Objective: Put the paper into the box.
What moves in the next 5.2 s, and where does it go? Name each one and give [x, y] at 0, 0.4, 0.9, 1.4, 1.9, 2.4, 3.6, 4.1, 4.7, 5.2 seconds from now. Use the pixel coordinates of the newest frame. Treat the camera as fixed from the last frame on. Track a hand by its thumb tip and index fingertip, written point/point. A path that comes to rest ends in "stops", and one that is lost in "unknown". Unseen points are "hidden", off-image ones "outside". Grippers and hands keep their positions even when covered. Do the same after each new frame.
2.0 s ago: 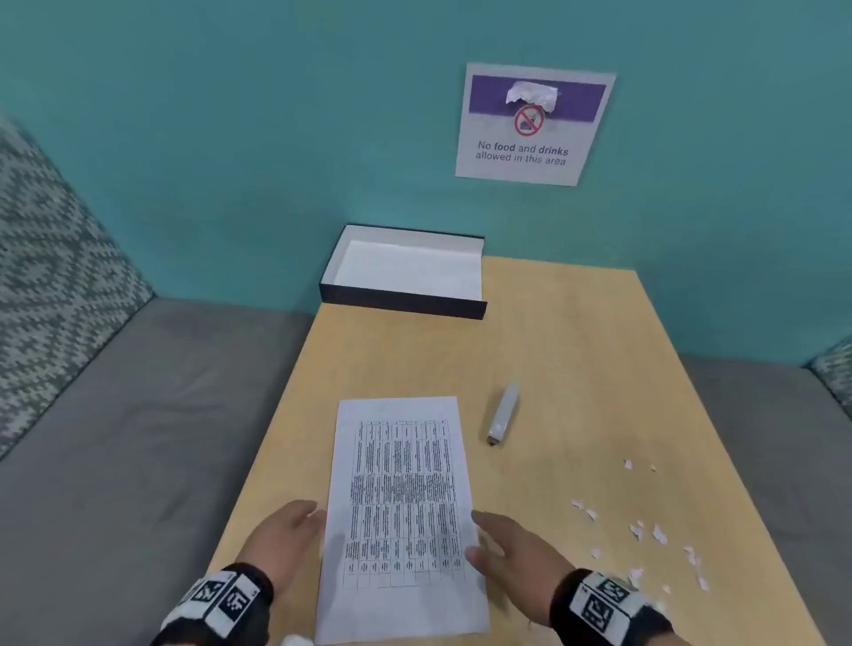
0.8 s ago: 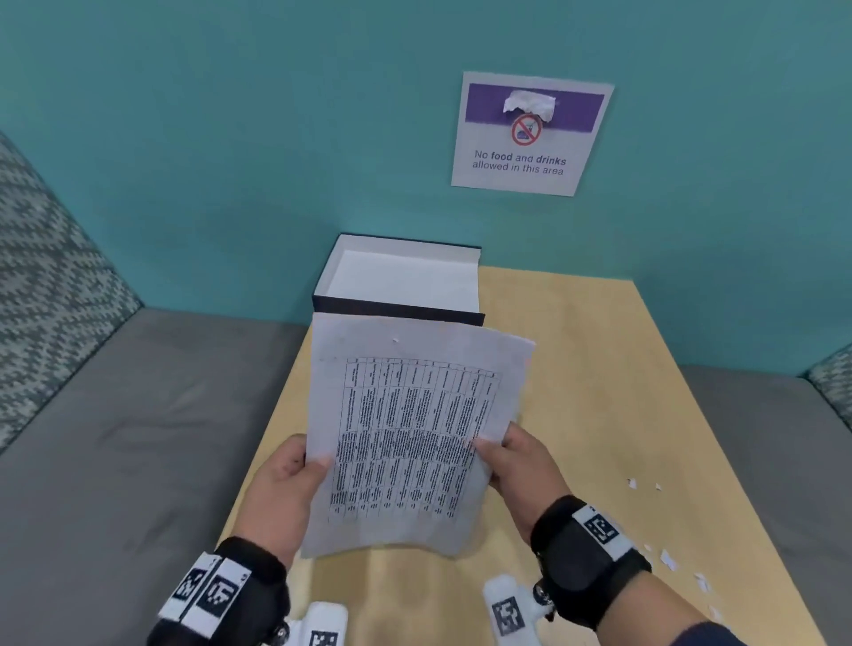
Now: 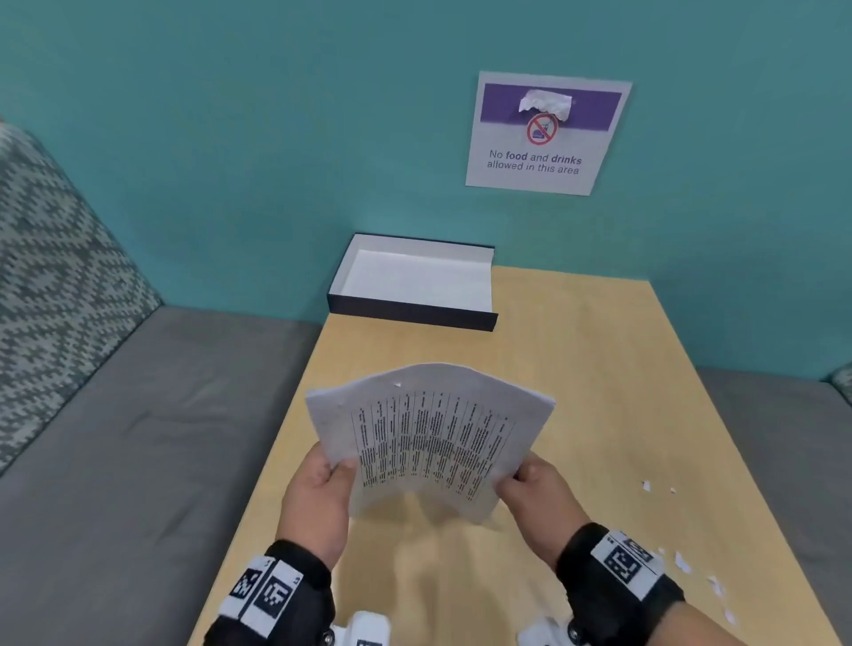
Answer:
printed white paper sheets: [429, 442] [392, 434] [392, 441] [418, 436] [448, 465] [443, 487] [485, 534] [464, 478] [367, 465] [387, 336]
gray stapler: hidden [509, 446] [503, 449] [596, 369] [530, 284] [503, 304] [518, 278] [586, 293] [465, 464] [477, 469]
left hand: [350, 457]/[367, 436] [322, 445]/[333, 447] [313, 456]/[332, 443] [344, 439]/[346, 463] [383, 450]/[378, 476] [386, 461]/[374, 485] [409, 461]/[402, 491] [389, 456]/[383, 482] [291, 464]/[296, 487] [319, 378]/[329, 377]
right hand: [495, 475]/[469, 456] [535, 452]/[509, 410] [516, 447]/[509, 433] [599, 333]/[583, 342] [530, 255]/[533, 245] [498, 261]/[498, 265] [524, 229]/[516, 266] [604, 253]/[611, 263] [492, 479]/[474, 459] [448, 474]/[429, 454]

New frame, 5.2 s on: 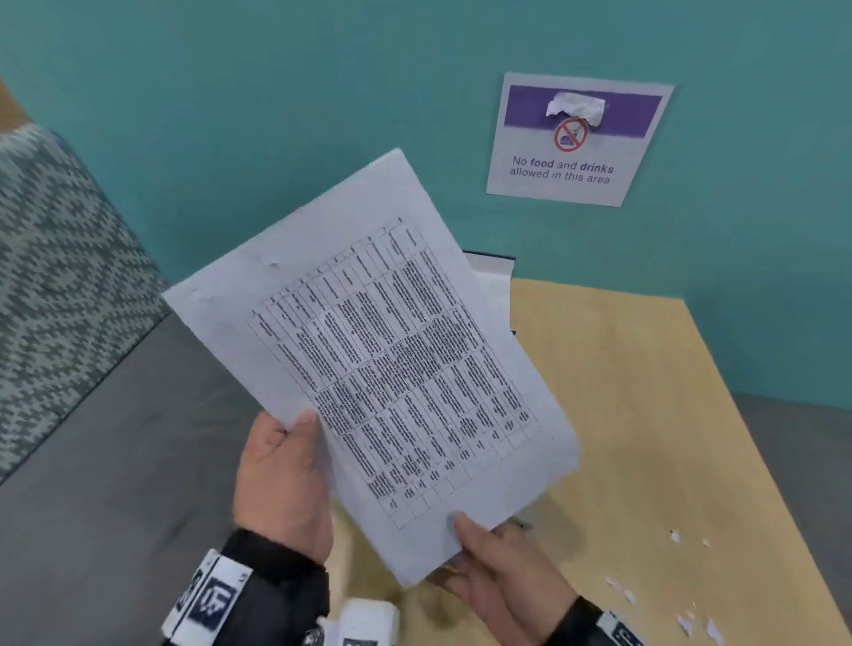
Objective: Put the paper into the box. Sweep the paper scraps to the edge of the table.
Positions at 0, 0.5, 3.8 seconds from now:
printed white paper sheets: [383, 366] hidden [457, 337]

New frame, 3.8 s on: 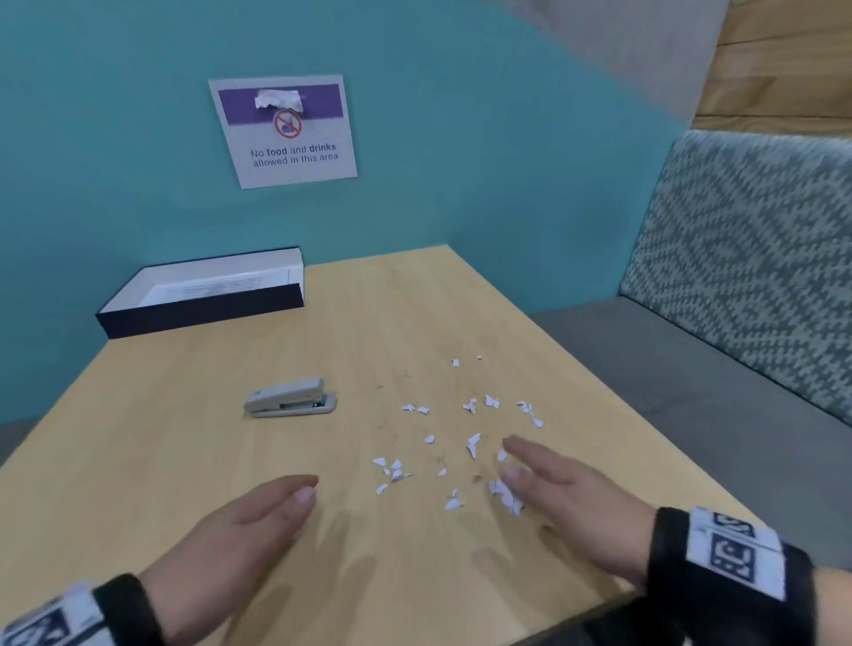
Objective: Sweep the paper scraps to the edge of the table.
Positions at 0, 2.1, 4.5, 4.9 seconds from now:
white paper scraps: [459, 446] [478, 461] hidden [488, 483]

